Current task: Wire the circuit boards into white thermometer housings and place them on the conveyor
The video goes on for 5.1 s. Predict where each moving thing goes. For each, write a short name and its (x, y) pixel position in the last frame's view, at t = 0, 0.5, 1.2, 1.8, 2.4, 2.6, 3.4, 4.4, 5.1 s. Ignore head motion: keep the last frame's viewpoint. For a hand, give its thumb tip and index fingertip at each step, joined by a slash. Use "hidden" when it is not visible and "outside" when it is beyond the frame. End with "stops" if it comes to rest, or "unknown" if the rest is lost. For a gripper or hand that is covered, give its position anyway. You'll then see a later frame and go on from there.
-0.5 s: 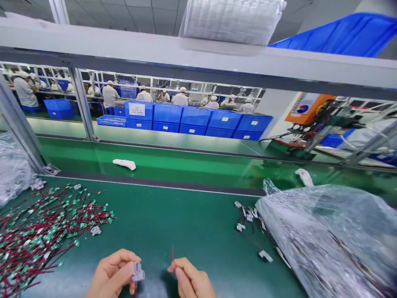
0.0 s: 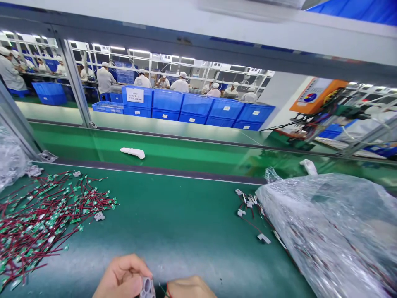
white thermometer housing: (133, 152) (133, 152) (133, 152) (133, 152) (133, 152) (133, 152) (195, 154) (210, 154) (221, 154)
gray bracket with wired circuit board: hidden hidden outside (175, 284) (175, 258) (173, 205) (200, 160) (216, 165) (224, 165)

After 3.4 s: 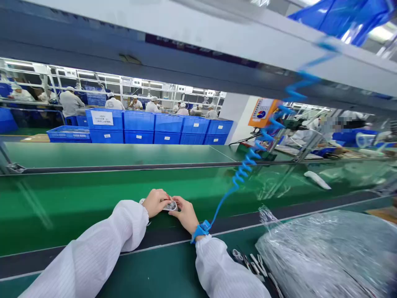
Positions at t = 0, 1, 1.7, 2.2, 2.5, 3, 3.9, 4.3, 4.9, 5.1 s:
white thermometer housing: (161, 204) (182, 201) (197, 200) (201, 198) hidden hidden hidden hidden hidden hidden
gray bracket with wired circuit board: (172, 204) (193, 205) (202, 202) (208, 200) (215, 202) (215, 202) hidden hidden hidden hidden
gray bracket with wired circuit board: hidden hidden hidden hidden hidden hidden (219, 266) (212, 266) (195, 267) outside
white-sleeved sensor with wires: hidden hidden hidden hidden hidden hidden (253, 297) (253, 297) (237, 279) outside
left hand: (174, 201)/(175, 201) (194, 204)/(193, 203) (200, 200)/(199, 198) (202, 196)/(202, 194) (195, 187)/(195, 185) (255, 269)/(254, 255) (214, 267)/(213, 259) (219, 246)/(218, 242) (189, 262)/(198, 258) outside
right hand: (169, 203)/(168, 200) (190, 202)/(188, 198) (199, 198)/(197, 195) (204, 195)/(203, 192) (218, 187)/(218, 181) outside outside (259, 281)/(254, 273) (232, 259)/(227, 251) outside

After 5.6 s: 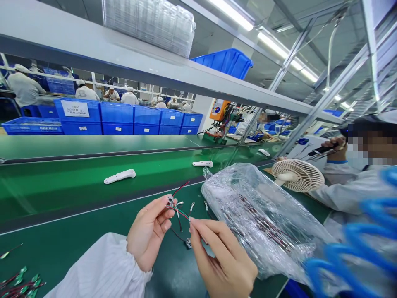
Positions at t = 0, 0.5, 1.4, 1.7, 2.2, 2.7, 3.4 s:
gray bracket with wired circuit board: (171, 202) (169, 199) (178, 210) (185, 220) (192, 244) outside (194, 280)
left hand: (166, 197)/(170, 196) (166, 200)/(170, 196) (177, 209)/(178, 206) (184, 222)/(182, 212) (197, 255)/(185, 244) outside/(213, 293) (189, 257)/(212, 274)
right hand: (195, 227)/(186, 220) (184, 218)/(176, 217) (185, 226)/(184, 242) (187, 223)/(190, 242) (193, 246)/(185, 261) (221, 279)/(206, 277) (203, 283)/(186, 264)

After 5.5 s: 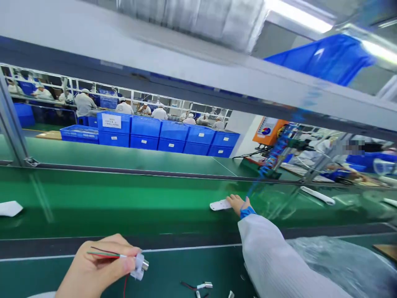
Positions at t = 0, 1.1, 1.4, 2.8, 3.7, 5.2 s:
white thermometer housing: (222, 204) hidden hidden hidden (133, 236) (184, 273)

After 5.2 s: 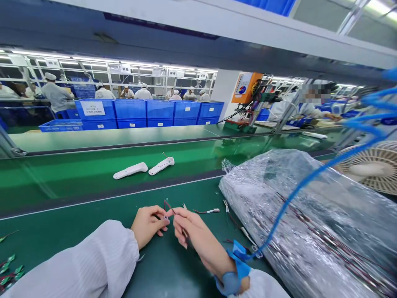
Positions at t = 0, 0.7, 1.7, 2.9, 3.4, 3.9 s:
gray bracket with wired circuit board: (164, 219) (167, 222) (169, 216) (171, 220) (169, 212) (126, 167)
white-sleeved sensor with wires: (174, 212) (174, 226) hidden hidden hidden hidden
left hand: (168, 218)/(169, 217) (168, 228)/(174, 218) (168, 220)/(169, 212) (160, 205)/(160, 204) (164, 202)/(170, 214) (126, 165)/(132, 165)
right hand: (178, 212)/(170, 217) (177, 229)/(179, 244) (170, 218)/(173, 234) (169, 225)/(162, 221) (171, 214)/(162, 205) unknown

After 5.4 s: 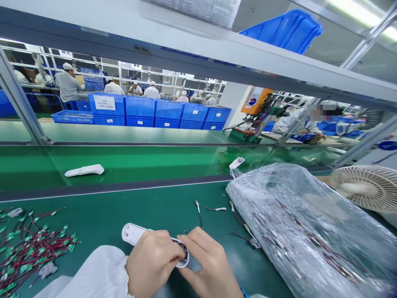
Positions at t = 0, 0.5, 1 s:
white thermometer housing: (155, 244) (167, 229) (156, 163)
gray bracket with wired circuit board: (181, 251) (178, 235) hidden
left hand: (181, 247)/(184, 267) (173, 227)/(164, 236) (158, 163)/(153, 168)
right hand: (178, 252)/(178, 256) (186, 242)/(181, 224) (214, 209)/(201, 202)

